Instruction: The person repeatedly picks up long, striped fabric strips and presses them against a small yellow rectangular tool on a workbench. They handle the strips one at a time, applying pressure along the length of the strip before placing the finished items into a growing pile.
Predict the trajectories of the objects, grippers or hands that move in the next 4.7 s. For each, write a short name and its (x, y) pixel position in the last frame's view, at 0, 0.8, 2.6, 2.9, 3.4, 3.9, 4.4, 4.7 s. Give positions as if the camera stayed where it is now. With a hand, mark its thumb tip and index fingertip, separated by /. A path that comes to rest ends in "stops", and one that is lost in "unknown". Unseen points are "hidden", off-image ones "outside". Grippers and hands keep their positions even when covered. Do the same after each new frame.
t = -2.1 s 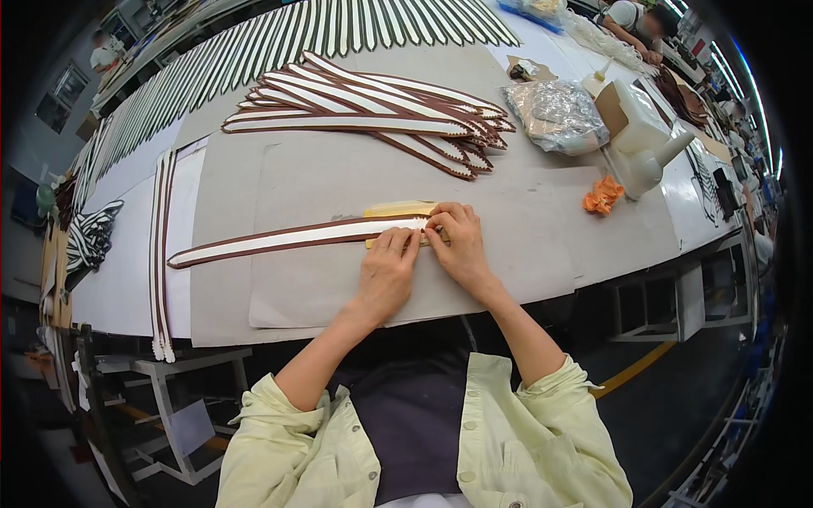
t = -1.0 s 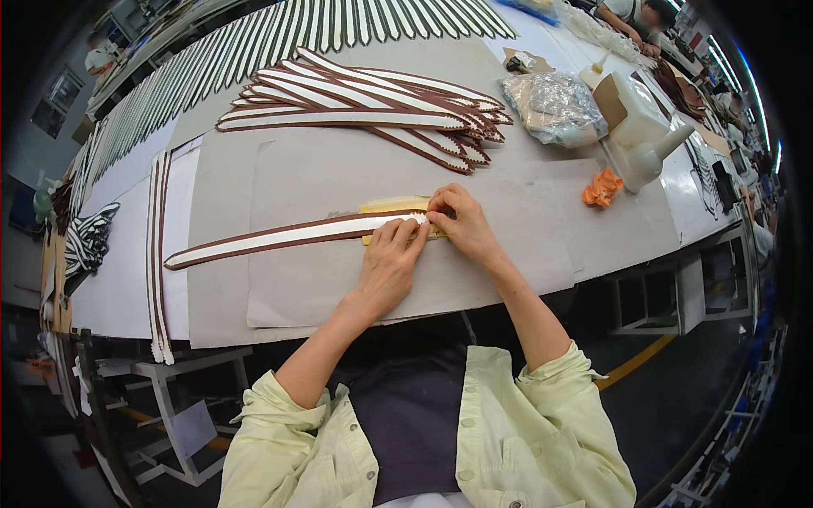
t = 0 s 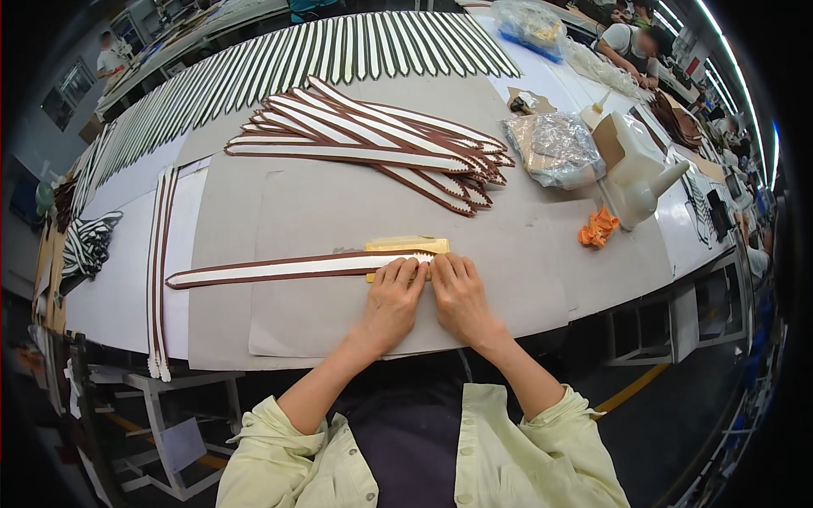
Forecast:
white strip with brown edges: (299, 267) (301, 265) (342, 149) stops
white strip with brown edges: (152, 273) (152, 273) (152, 273) (152, 273) (152, 273) (148, 277) (154, 264) (135, 213)
left hand: (409, 293)/(423, 264) (350, 245)/(341, 236) outside/(357, 165) outside/(395, 211) (314, 242)/(306, 208) (174, 267)/(166, 268) (154, 277)/(149, 280) (140, 206)/(138, 199)
right hand: (440, 287)/(436, 266) (442, 276)/(447, 250) (466, 203)/(470, 191) (476, 237)/(479, 224) (475, 248)/(474, 237) (528, 267)/(531, 257) (537, 297)/(540, 286) (483, 291)/(478, 283)

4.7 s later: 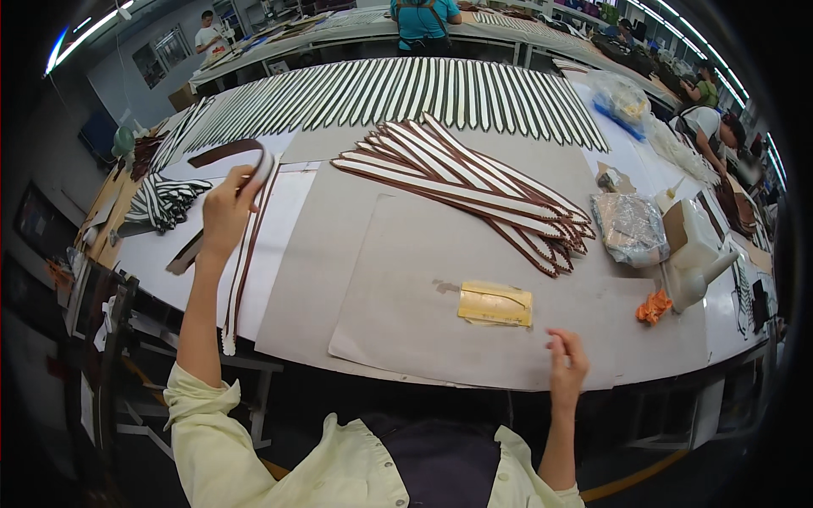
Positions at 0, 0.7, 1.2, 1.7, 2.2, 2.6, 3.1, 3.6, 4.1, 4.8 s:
white strip with brown edges: (248, 190) (403, 288) (442, 291) (453, 291) (460, 297) (452, 294) (445, 290) (453, 292) (451, 289) (444, 288)
left hand: (253, 186)/(252, 178) (429, 284)/(433, 258) (476, 297)/(476, 287) (483, 300)/(484, 293) (482, 315)/(488, 291) (473, 311)/(485, 294) (454, 300)/(470, 292) (504, 301)/(512, 295) (488, 304)/(508, 297) (481, 310)/(498, 296)
right hand: (550, 343)/(547, 335) (454, 288)/(444, 288) (502, 341)/(508, 322) (492, 337)/(506, 315) (499, 333)/(511, 313) (503, 332)/(512, 312) (510, 330)/(515, 312) (509, 327)/(511, 311) (508, 332)/(511, 312) (504, 333)/(508, 314)

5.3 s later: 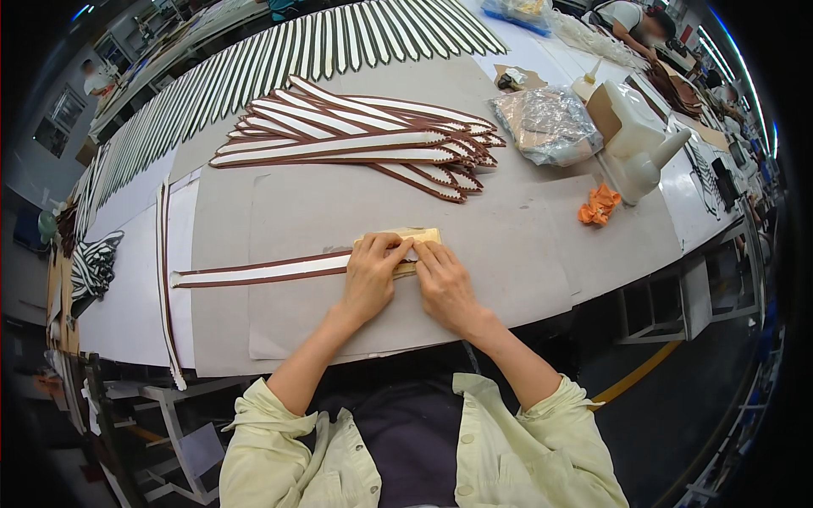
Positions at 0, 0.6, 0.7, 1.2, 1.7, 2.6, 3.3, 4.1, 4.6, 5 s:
left hand: (390, 264)/(407, 239) (388, 268)/(401, 247) (385, 269)/(400, 247) (384, 274)/(397, 249) (379, 291)/(399, 261) (394, 291)/(411, 258) (400, 286)/(422, 254) (400, 275)/(421, 248) (369, 273)/(371, 251) (338, 250)/(331, 240)
right hand: (426, 279)/(421, 263) (425, 277)/(421, 260) (425, 276)/(421, 258) (426, 272)/(422, 258) (416, 255)/(419, 250) (417, 250)/(422, 244) (441, 252)/(433, 240) (440, 275)/(434, 247) (444, 270)/(434, 244) (439, 273)/(441, 245)

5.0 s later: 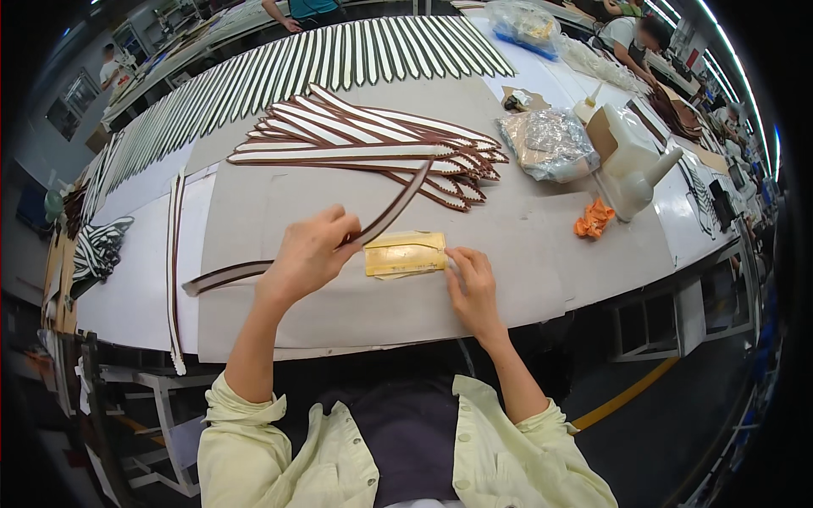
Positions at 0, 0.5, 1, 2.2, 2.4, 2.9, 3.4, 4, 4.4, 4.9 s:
white strip with brown edges: (323, 253) (255, 222) (306, 253) (323, 252) (323, 251) (316, 257) stops
left hand: (352, 244)/(346, 235) (93, 187)/(92, 182) (395, 247)/(391, 231) (404, 252)/(401, 246) (403, 252)/(401, 243) (397, 268)/(400, 241) (389, 262)/(402, 247) (376, 266)/(385, 252) (419, 248)/(424, 237) (414, 247)/(419, 241)
right hand: (442, 274)/(446, 248) (393, 274)/(388, 267) (421, 251)/(420, 260) (429, 290)/(427, 263) (428, 289)/(427, 262) (432, 288)/(429, 261) (433, 284)/(431, 258) (433, 281)/(430, 258) stops

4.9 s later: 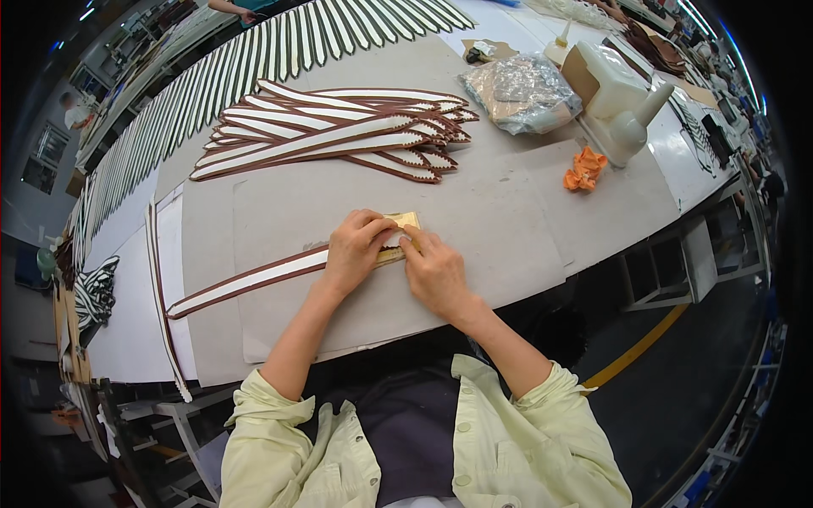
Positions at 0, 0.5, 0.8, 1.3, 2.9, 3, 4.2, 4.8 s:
left hand: (388, 232)/(392, 225) (375, 246)/(392, 228) (374, 252)/(391, 230) (370, 256)/(384, 231) (377, 279)/(387, 246) (378, 279)/(388, 245) (383, 275)/(394, 241) (385, 269)/(401, 239)
right hand: (410, 262)/(404, 241) (412, 264)/(405, 238) (410, 266)/(404, 240) (408, 265)/(401, 241) (398, 241)/(403, 237) (398, 241)/(403, 237) (401, 231)/(409, 227) (429, 236)/(417, 224)

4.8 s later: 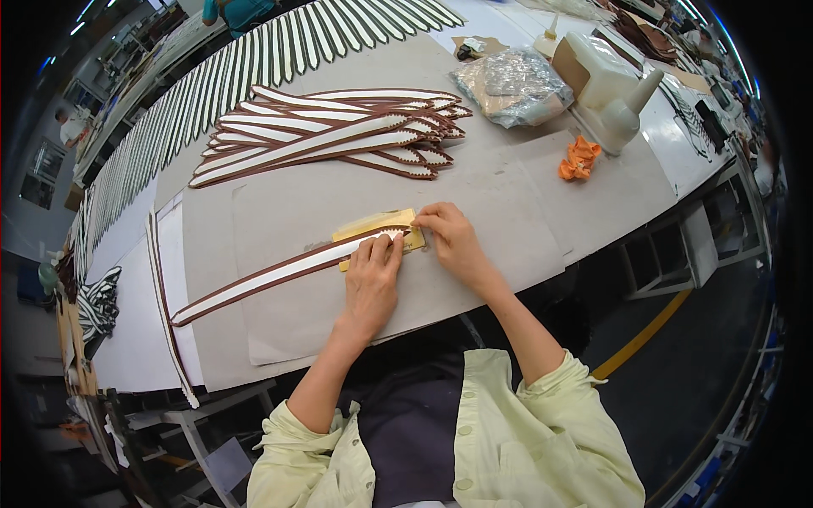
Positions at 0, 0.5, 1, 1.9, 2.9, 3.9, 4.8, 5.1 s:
white strip with brown edges: (290, 268) (289, 269) (288, 270) (319, 248) (302, 159) stops
white strip with brown edges: (161, 311) (161, 311) (161, 311) (161, 311) (153, 319) (260, 297) (298, 258) (302, 256)
left hand: (386, 266)/(400, 235) (386, 265)/(400, 235) (381, 268)/(394, 242) (284, 278)/(287, 261) (168, 336)/(160, 339) (287, 251)/(278, 226) (375, 237)/(375, 227) (372, 238)/(373, 228)
right hand: (428, 231)/(416, 220) (426, 254)/(413, 234) (414, 265)/(402, 240) (431, 212)/(426, 205) (409, 197)/(400, 180) (323, 273)/(321, 266) (395, 275)/(399, 242) (394, 274)/(398, 239)

